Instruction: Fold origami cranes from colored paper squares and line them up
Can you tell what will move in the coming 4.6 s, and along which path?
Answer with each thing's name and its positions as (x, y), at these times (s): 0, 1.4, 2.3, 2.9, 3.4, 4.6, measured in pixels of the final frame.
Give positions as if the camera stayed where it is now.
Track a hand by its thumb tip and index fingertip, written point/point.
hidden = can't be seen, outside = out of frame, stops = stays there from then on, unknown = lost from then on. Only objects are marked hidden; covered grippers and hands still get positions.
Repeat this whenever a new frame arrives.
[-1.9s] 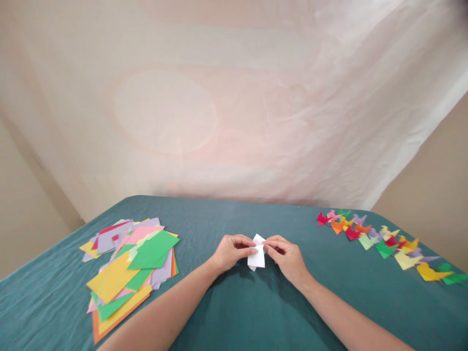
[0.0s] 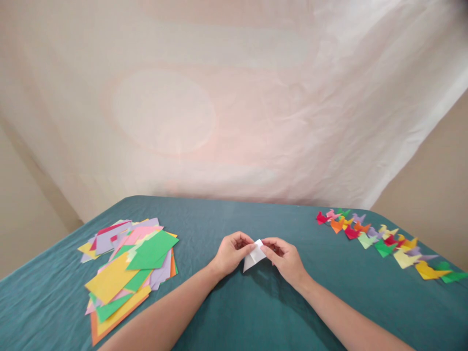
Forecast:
white folded origami paper: (254, 255) (257, 246) (258, 258) (260, 263) stops
left hand: (256, 246)/(253, 246) (254, 245)/(256, 246) (258, 245)/(261, 250) (260, 251)/(264, 255) stops
right hand: (264, 249)/(261, 245) (268, 244)/(266, 247) (269, 248)/(268, 253) (267, 250)/(267, 257) stops

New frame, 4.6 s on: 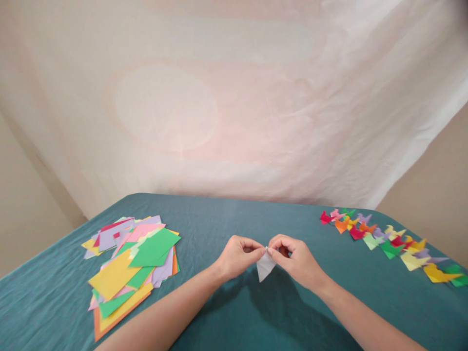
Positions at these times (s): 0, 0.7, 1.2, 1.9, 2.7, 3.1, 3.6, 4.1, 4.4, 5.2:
white folded origami paper: (265, 264) (266, 264) (267, 250) (268, 250) (268, 255) (268, 249) (268, 251) (266, 250) (266, 249) (264, 255)
left hand: (265, 252)/(268, 255) (266, 251)/(269, 255) (263, 243)/(265, 245) (263, 246)/(269, 248) (265, 248)/(271, 250) (269, 249)/(269, 251) (269, 248)/(270, 253) (264, 248)/(270, 249) (264, 248)/(263, 249) (265, 248)/(265, 252)
right hand: (271, 251)/(273, 257) (271, 250)/(272, 256) (274, 246)/(272, 242) (276, 246)/(272, 248) (273, 247)/(272, 249) (278, 245)/(275, 248) (277, 248)/(275, 252) (277, 244)/(275, 247) (276, 242)/(275, 246) (272, 249)/(271, 252)

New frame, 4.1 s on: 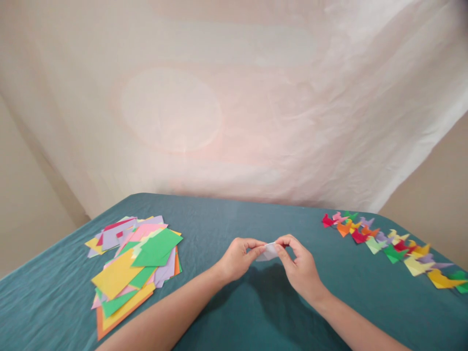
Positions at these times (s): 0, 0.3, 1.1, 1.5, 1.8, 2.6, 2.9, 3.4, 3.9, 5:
left hand: (266, 249)/(272, 251) (266, 250)/(265, 251) (267, 249)/(267, 254) (265, 246)/(266, 251) (265, 247)/(266, 252) (262, 244)/(263, 249) (262, 244)/(262, 249) (264, 249)/(265, 252) (261, 245)/(262, 249) (260, 245)/(258, 251)
right hand: (279, 246)/(277, 249) (278, 244)/(277, 248) (274, 251)/(273, 254) (271, 250)/(272, 254) (271, 251)/(273, 257) (271, 249)/(270, 253) (271, 250)/(272, 258) (267, 253)/(274, 264) (269, 250)/(269, 260) (270, 250)/(269, 258)

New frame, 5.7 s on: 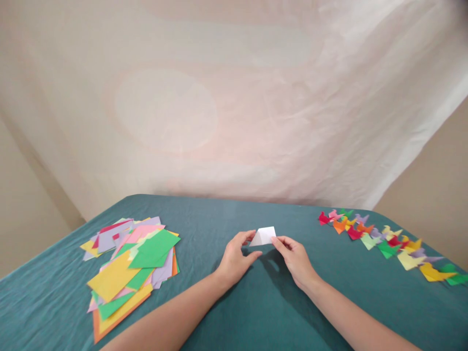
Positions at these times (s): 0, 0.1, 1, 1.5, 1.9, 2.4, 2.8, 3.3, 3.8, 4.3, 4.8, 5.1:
white folded origami paper: (263, 236) (263, 237) (267, 246) (269, 246) (271, 248) (268, 247) stops
left hand: (260, 254)/(257, 233) (261, 255)/(259, 234) (259, 257)/(266, 242) (259, 256)/(266, 246) (261, 257)/(269, 247) (258, 255)/(266, 245) (256, 256)/(265, 245) (254, 252)/(264, 241) (262, 260)/(267, 241) (266, 260)/(271, 242) (263, 257)/(269, 244) (266, 259)/(270, 248)

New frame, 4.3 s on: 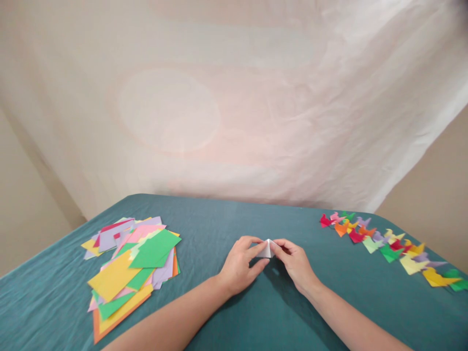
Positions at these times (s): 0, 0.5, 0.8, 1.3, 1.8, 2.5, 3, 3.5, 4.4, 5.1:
white folded origami paper: (266, 249) (265, 250) (265, 248) (264, 251) (264, 252) (263, 251) (265, 254) (268, 255) (269, 259) (268, 260)
left hand: (267, 262)/(272, 244) (264, 259)/(270, 245) (267, 261)/(272, 249) (265, 255)/(265, 248) (265, 254)/(266, 248) (262, 251)/(264, 252) (264, 254)/(266, 254) (264, 255)/(267, 261) (266, 255)/(262, 255) (264, 255)/(263, 253)
right hand: (273, 245)/(269, 246) (272, 245)/(267, 245) (273, 245)/(267, 243) (268, 250)/(262, 251) (268, 252)/(262, 253) (267, 253)/(262, 249) (268, 251)/(262, 252) (268, 250)/(263, 253) (266, 251)/(262, 255) (266, 253)/(264, 246)

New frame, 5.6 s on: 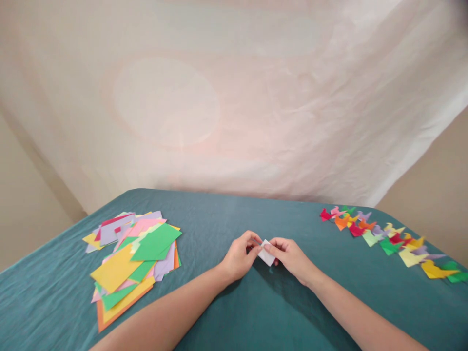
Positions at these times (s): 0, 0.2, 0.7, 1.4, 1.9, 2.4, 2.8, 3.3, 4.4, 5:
white folded origami paper: (267, 253) (267, 254) (266, 252) (264, 246) (263, 250) (261, 246) (259, 246) (261, 251) (265, 255) (267, 254)
left hand: (262, 248)/(262, 244) (262, 249)/(263, 244) (260, 247)/(262, 240) (257, 242)/(259, 236) (263, 243)/(261, 249) (260, 238)/(258, 245) (260, 240)/(255, 247) (260, 241)/(259, 251) (266, 254)/(261, 263) (265, 260)/(263, 268)
right hand: (266, 246)/(266, 254) (265, 246)/(267, 256) (264, 249)/(266, 256) (263, 251)/(263, 257) (261, 256)/(264, 262) (262, 253)/(265, 262) (261, 254)/(262, 262) (261, 255)/(263, 263) (268, 245)/(266, 252) (270, 243)/(269, 249)

